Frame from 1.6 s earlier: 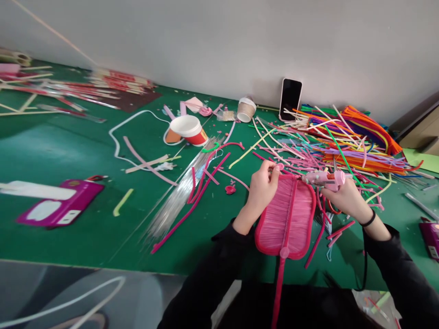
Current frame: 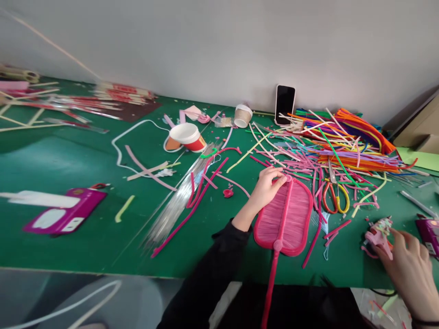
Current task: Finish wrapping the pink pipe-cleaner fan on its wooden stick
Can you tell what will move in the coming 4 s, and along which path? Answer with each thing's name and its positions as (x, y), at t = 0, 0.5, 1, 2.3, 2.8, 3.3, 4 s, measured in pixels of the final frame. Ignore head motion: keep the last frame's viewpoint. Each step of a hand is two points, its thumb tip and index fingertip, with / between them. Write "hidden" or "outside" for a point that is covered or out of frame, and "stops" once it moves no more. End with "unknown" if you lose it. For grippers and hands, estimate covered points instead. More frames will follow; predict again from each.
right hand: (374, 238)/(383, 227) (294, 185)/(290, 179) (295, 185)/(294, 181) (292, 178)/(294, 178) (288, 180)/(292, 178) (288, 181)/(292, 179) (297, 181)/(298, 181)

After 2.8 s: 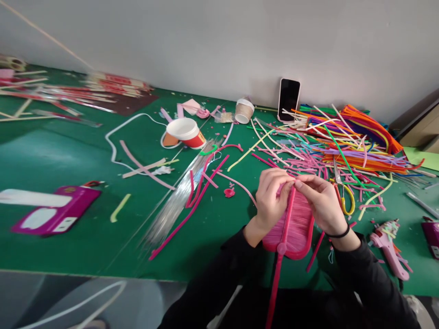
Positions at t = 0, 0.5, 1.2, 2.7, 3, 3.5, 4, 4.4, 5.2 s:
pink pipe-cleaner fan: (287, 221) (287, 221) (288, 220) (287, 225) (287, 225) (291, 220) (302, 231) stops
small light pink pipe-cleaner coil: (294, 182) (293, 183) (299, 180) (297, 181) (296, 182) (302, 178) (316, 181) (321, 184) (326, 185)
left hand: (292, 181)/(294, 183) (292, 182)/(293, 185) (295, 178)/(298, 179) (287, 170)/(281, 187) (287, 170)/(278, 187) (292, 170)/(286, 182) (308, 175)/(300, 186) (314, 176)/(305, 186) (319, 178)/(309, 185)
right hand: (295, 183)/(298, 180) (295, 184)/(298, 181) (303, 183)/(303, 182) (300, 181)/(298, 177) (298, 182)/(296, 178) (313, 171)/(300, 176) (320, 182)/(312, 188) (318, 184)/(313, 189) (324, 182)/(317, 189)

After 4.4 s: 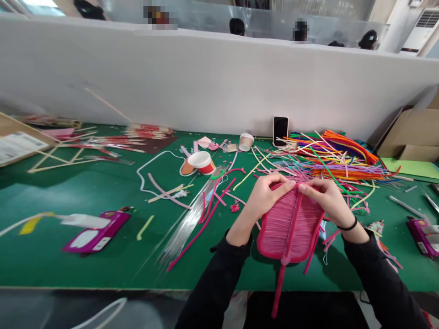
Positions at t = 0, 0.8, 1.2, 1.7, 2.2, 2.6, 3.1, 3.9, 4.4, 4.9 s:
small light pink pipe-cleaner coil: (300, 186) (302, 186) (303, 187) (304, 190) (304, 190) (306, 193) (305, 194) (307, 196) (309, 196) (305, 195)
left hand: (295, 182)/(290, 190) (299, 182)/(294, 190) (298, 183)/(294, 190) (298, 184)/(292, 192) (298, 186)/(293, 195) (301, 187)/(296, 195) (301, 188)/(297, 195) (300, 189)/(294, 197) stops
right hand: (298, 186)/(298, 192) (302, 184)/(301, 193) (303, 183)/(300, 193) (307, 181)/(300, 182) (311, 185)/(308, 186) (307, 186)/(307, 191) (307, 192)/(303, 193) (321, 182)/(321, 182) (308, 187)/(309, 191) (321, 179)/(324, 183)

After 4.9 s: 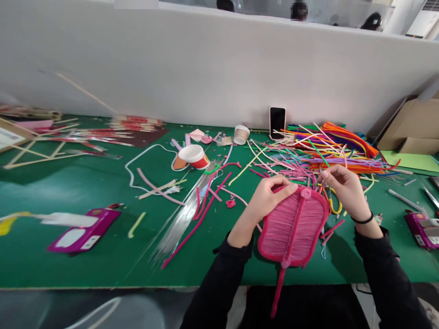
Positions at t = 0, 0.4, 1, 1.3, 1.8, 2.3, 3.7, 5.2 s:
pink pipe-cleaner fan: (294, 227) (294, 226) (290, 225) (288, 224) (288, 224) (275, 217) (287, 245) (280, 227)
small light pink pipe-cleaner coil: (306, 193) (306, 193) (306, 193) (299, 187) (303, 184) (304, 185) (308, 169) (297, 161)
left hand: (298, 186)/(292, 194) (296, 186)/(290, 195) (294, 182)/(289, 191) (293, 181)/(287, 191) (293, 181)/(288, 191) (273, 180)/(269, 189) (296, 197)/(295, 202) (297, 168)/(294, 171)
right hand: (320, 174)/(323, 178) (328, 174)/(331, 180) (315, 184)/(312, 189) (301, 191)/(299, 189) (307, 182)/(308, 186) (309, 185)/(308, 190) (305, 174)/(305, 176) (300, 161)/(298, 165)

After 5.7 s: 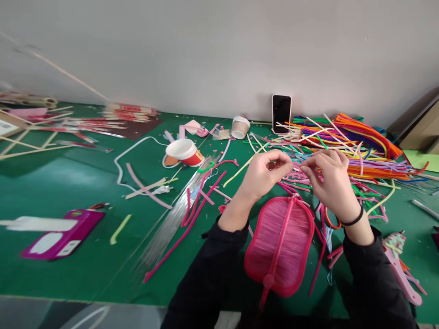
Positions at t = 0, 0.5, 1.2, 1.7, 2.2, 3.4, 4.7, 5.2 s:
left hand: (296, 166)/(293, 170) (298, 177)/(295, 179) (298, 161)/(296, 166) (296, 175)/(294, 178) (302, 167)/(301, 169) (297, 156)/(295, 161) (298, 164)/(297, 166) (302, 173)/(298, 172)

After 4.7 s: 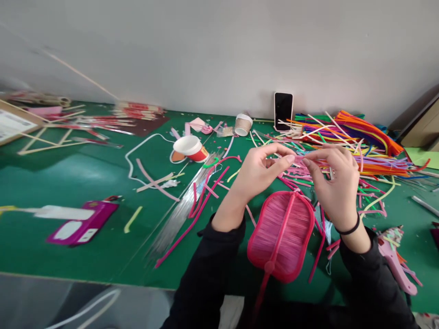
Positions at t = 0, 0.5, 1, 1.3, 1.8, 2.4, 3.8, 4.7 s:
left hand: (297, 158)/(297, 160) (302, 166)/(298, 166) (296, 160)/(291, 162) (298, 166)/(294, 170) (295, 152)/(294, 156) (297, 160)/(293, 166) (302, 168)/(296, 172) (302, 161)/(300, 165)

